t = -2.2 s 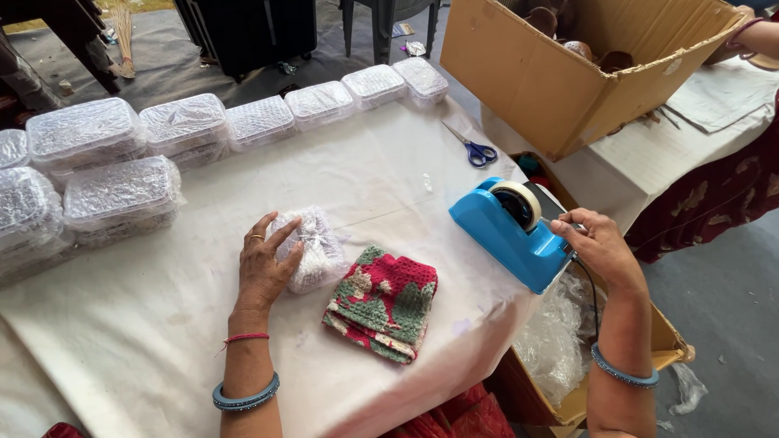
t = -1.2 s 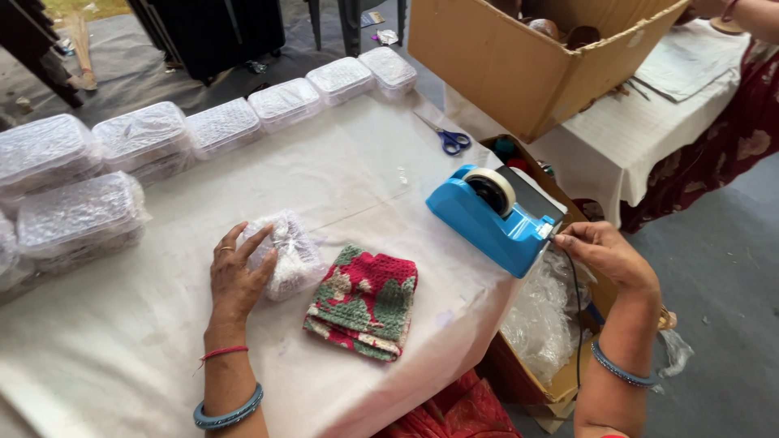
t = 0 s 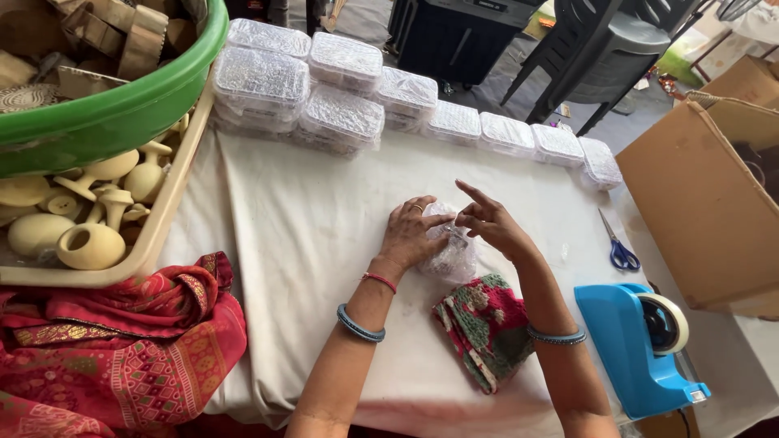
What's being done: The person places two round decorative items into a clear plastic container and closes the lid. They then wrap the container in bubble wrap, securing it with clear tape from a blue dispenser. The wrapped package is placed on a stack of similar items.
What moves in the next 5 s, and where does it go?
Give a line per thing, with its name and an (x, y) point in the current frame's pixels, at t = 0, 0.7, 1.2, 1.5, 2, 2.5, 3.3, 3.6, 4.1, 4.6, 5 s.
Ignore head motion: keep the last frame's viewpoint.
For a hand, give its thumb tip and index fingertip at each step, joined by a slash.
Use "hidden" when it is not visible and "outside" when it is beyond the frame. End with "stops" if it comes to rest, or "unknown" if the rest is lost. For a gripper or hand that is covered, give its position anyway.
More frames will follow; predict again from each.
strip of clear tape: (455, 218) (456, 210) (452, 211) (464, 202) (449, 215) (449, 218) (447, 206) (446, 207) (448, 217) (449, 223) hidden
right hand: (459, 218)/(456, 186) (461, 205)/(452, 201) (458, 204)/(445, 205) (471, 202)/(462, 196) (451, 214)/(447, 206) (452, 220)/(452, 193) (449, 205)/(448, 200) (446, 207)/(452, 201) (452, 215)/(457, 212) (452, 224)/(461, 228) (469, 236)/(479, 240)

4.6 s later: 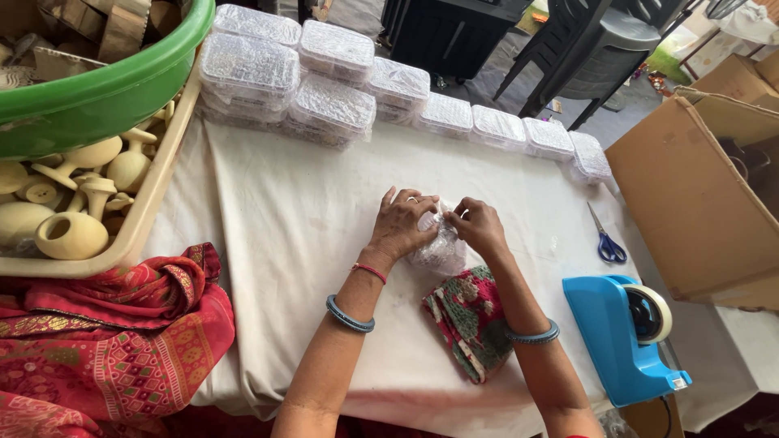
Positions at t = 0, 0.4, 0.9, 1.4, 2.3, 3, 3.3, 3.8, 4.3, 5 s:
strip of clear tape: hidden hidden hidden hidden (669, 350) (683, 379) (673, 388) (651, 331) (452, 215) (448, 221)
right hand: (446, 216)/(455, 220) (463, 228)/(473, 232) (468, 223)/(468, 217) (469, 246)/(455, 236) (682, 356)/(677, 353) (704, 389)/(698, 390) (686, 399)/(677, 400) (659, 339)/(656, 335) (456, 214)/(460, 219) (450, 223)/(466, 229)

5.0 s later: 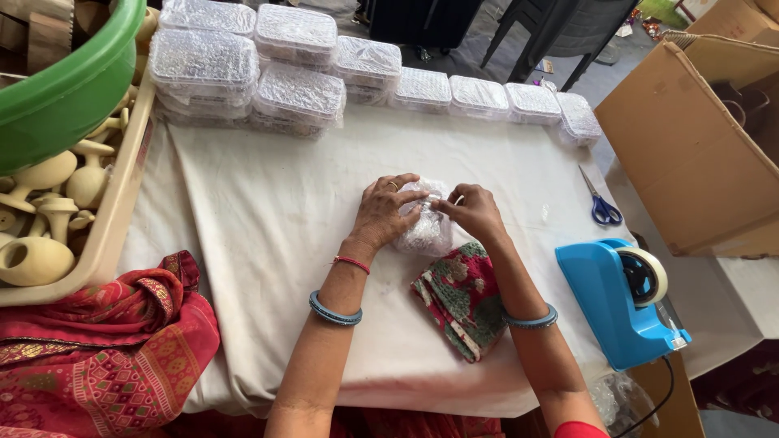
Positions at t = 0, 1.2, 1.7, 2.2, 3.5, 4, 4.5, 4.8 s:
bubble-wrapped clear plastic container: (424, 219) (440, 197) (443, 195) (441, 194) (438, 199) stops
strip of clear tape: hidden hidden hidden hidden (681, 324) (668, 333) (578, 258) (470, 194)
left hand: (417, 212)/(425, 195) (394, 174)/(398, 170) (421, 203)/(415, 171) (440, 224)/(439, 172) (429, 233)/(413, 171) stops
right hand: (432, 206)/(449, 210) (482, 213)/(511, 177) (529, 223)/(532, 214) (684, 311)/(714, 300) (692, 328)/(691, 331) (675, 340)/(666, 343) (592, 267)/(585, 260) (476, 195)/(474, 197)

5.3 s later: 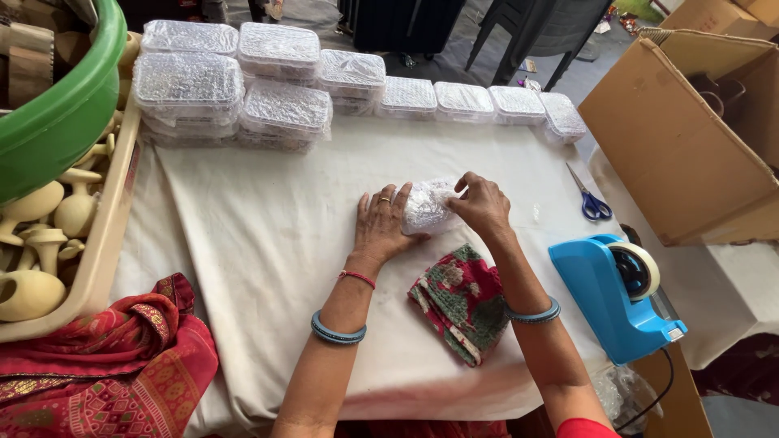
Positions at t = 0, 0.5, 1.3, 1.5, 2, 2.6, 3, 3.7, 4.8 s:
bubble-wrapped clear plastic container: (430, 208) (435, 206) (439, 231) (438, 239) (434, 227) (442, 215) (443, 215) (441, 216) (437, 221)
left hand: (430, 241)/(408, 183) (429, 241)/(410, 183) (405, 187)/(390, 217) (404, 184)/(396, 213) (392, 181)/(406, 198) (420, 197)/(409, 210) (420, 207)/(423, 201) (420, 203)/(419, 202) (425, 202)/(412, 207)
right hand: (447, 203)/(457, 193) (452, 211)/(478, 187) (464, 203)/(459, 190) (462, 195)/(444, 201) (457, 237)/(452, 199) (471, 192)/(459, 200) (474, 192)/(463, 200) (472, 193)/(462, 200) (463, 203)/(456, 193)

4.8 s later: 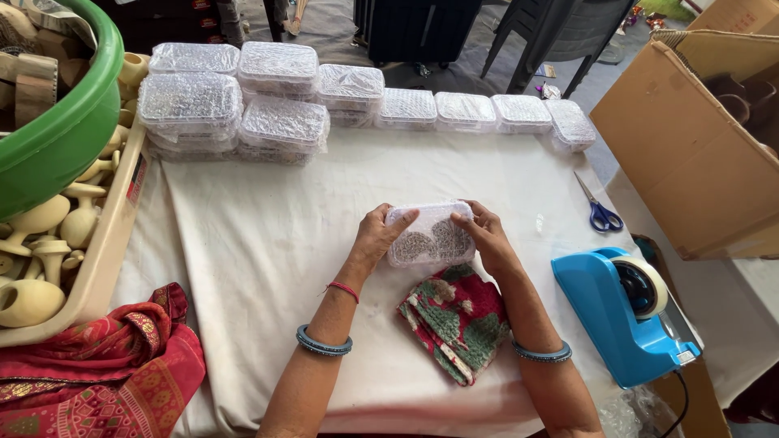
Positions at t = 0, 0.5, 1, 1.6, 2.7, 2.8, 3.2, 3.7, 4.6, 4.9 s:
bubble-wrapped clear plastic container: (431, 234) (448, 220) (446, 222) (446, 224) (443, 227) stops
left hand: (417, 215)/(406, 219) (434, 251)/(410, 193) (425, 235)/(411, 198) (432, 248)/(410, 203) (431, 245)/(407, 202) (436, 249)/(406, 201) (436, 247)/(406, 203) (427, 237)/(406, 203) (420, 234)/(406, 202) (418, 229)/(404, 199)
right hand: (456, 215)/(452, 206) (480, 199)/(474, 200) (477, 200)/(471, 201) (475, 202)/(470, 202) (472, 204)/(468, 203) stops

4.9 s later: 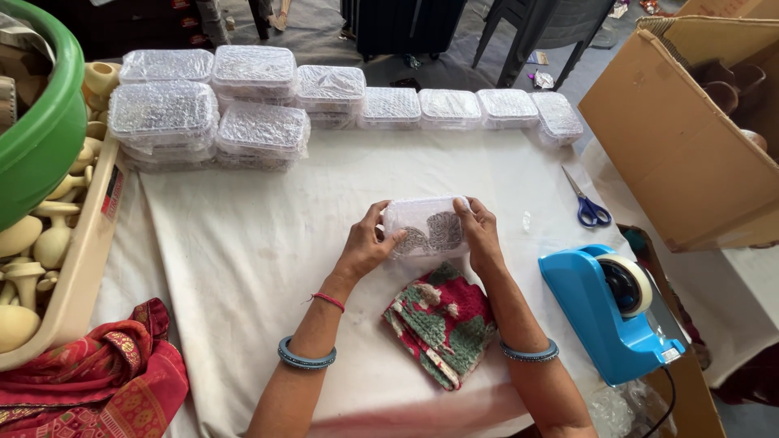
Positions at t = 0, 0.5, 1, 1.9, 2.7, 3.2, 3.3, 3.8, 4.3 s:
bubble-wrapped clear plastic container: (425, 227) (411, 226) (409, 225) (415, 234) (413, 238) (403, 238) (405, 244) (403, 248) (422, 233)
left hand: (404, 233)/(389, 202) (391, 225)/(378, 203) (389, 218)/(374, 204) (395, 229)/(382, 213) (390, 226)/(381, 215) (364, 221)/(375, 217) (368, 221)/(380, 220) (367, 222)/(379, 222) (385, 222)/(393, 205)
right hand: (457, 202)/(450, 201) (429, 236)/(438, 202) (424, 246)/(441, 198) (433, 235)/(442, 211) (444, 218)/(442, 215) (439, 251)/(438, 201) (434, 268)/(437, 204) (446, 234)/(430, 214) (457, 211)/(445, 203)

